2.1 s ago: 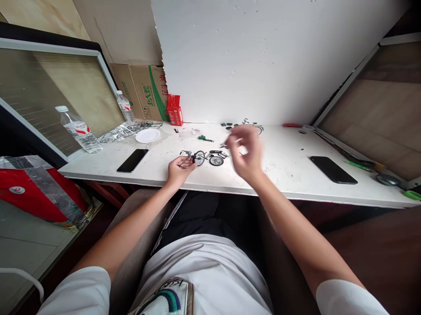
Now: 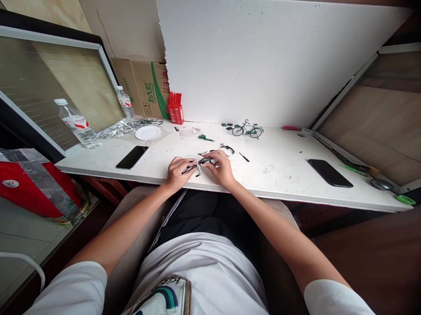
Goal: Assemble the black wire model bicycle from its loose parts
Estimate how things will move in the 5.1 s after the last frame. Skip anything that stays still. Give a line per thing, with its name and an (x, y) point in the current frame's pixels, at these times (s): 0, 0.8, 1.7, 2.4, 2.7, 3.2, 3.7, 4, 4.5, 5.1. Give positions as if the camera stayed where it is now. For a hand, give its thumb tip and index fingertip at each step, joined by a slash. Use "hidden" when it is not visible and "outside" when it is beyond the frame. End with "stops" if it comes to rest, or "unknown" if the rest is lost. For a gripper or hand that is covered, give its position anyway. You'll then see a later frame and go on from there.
left hand: (196, 168)/(197, 165) (200, 168)/(205, 160) (196, 164)/(202, 155) (196, 164)/(200, 156) stops
right hand: (201, 163)/(203, 158) (205, 159)/(212, 159) (206, 158)/(205, 162) (205, 159)/(206, 160) (206, 158)/(206, 161) (206, 160)/(205, 163) (206, 160)/(205, 164) (205, 160)/(204, 160) (205, 160)/(204, 160) (205, 159)/(204, 164)

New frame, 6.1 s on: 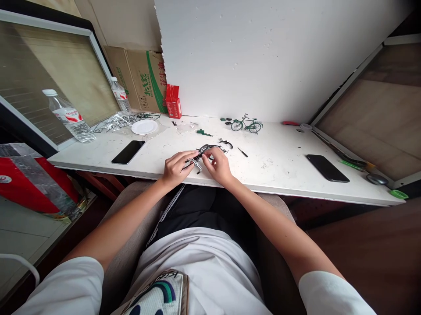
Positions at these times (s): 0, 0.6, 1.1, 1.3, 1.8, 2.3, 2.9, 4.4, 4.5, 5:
right hand: (204, 155)/(204, 158) (204, 155)/(203, 158) (204, 155)/(203, 158) (206, 154)/(203, 161) (206, 154)/(203, 160) (206, 153)/(203, 158) (206, 153)/(204, 158) (210, 151)/(207, 160) (210, 151)/(207, 160) (208, 150)/(209, 145)

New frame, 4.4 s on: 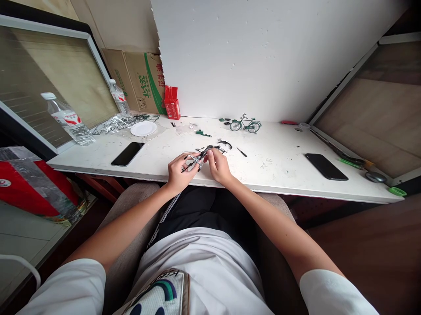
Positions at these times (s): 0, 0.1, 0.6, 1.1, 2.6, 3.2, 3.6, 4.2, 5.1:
black model bicycle frame with front wheel: (197, 160) (197, 160) (195, 158) (186, 150) (185, 146) (183, 145) (183, 144) (186, 147) (188, 148)
left hand: (199, 162)/(199, 154) (199, 162)/(199, 154) (199, 160)/(196, 153) (188, 152)/(175, 140) (188, 154)/(187, 151) (182, 153)/(181, 151) (180, 152)/(181, 148) (186, 154)/(186, 148) (189, 156)/(188, 153)
right hand: (209, 152)/(206, 160) (209, 152)/(206, 160) (207, 151)/(208, 145) (198, 164)/(195, 160) (226, 152)/(220, 149) (221, 152)/(218, 143) (230, 150)/(225, 147) (227, 150)/(223, 148) (226, 151)/(221, 149)

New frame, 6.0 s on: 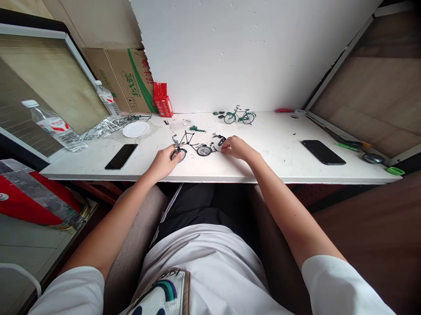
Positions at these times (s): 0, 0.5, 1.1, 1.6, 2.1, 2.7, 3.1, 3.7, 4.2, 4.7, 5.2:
black model bicycle frame with front wheel: (182, 146) (184, 147) (183, 146) (184, 147) (186, 148) (187, 148) (187, 149) (191, 151) stops
left hand: (184, 153)/(183, 147) (186, 151)/(185, 145) (188, 149)/(185, 146) (189, 150)/(187, 148) (191, 152)/(189, 148) (191, 152)/(189, 148) (192, 153)/(190, 148) (195, 158)/(194, 152) stops
right hand: (224, 150)/(222, 151) (226, 144)/(223, 144) (200, 142)/(201, 142) (199, 151)/(198, 149) (202, 149)/(203, 138) (201, 150)/(200, 143) (201, 150)/(200, 143) (196, 151)/(201, 146) (199, 153)/(194, 153) (203, 159)/(192, 157) (204, 160)/(193, 156)

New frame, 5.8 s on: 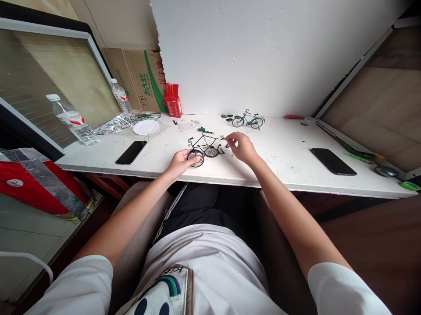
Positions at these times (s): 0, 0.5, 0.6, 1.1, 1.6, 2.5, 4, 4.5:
right hand: (229, 140)/(225, 140) (236, 147)/(230, 149) (236, 147)/(231, 149) (233, 147)/(231, 149) (233, 148)/(231, 150) (221, 145)/(220, 146) (202, 157)/(202, 158) (201, 158)/(201, 159)

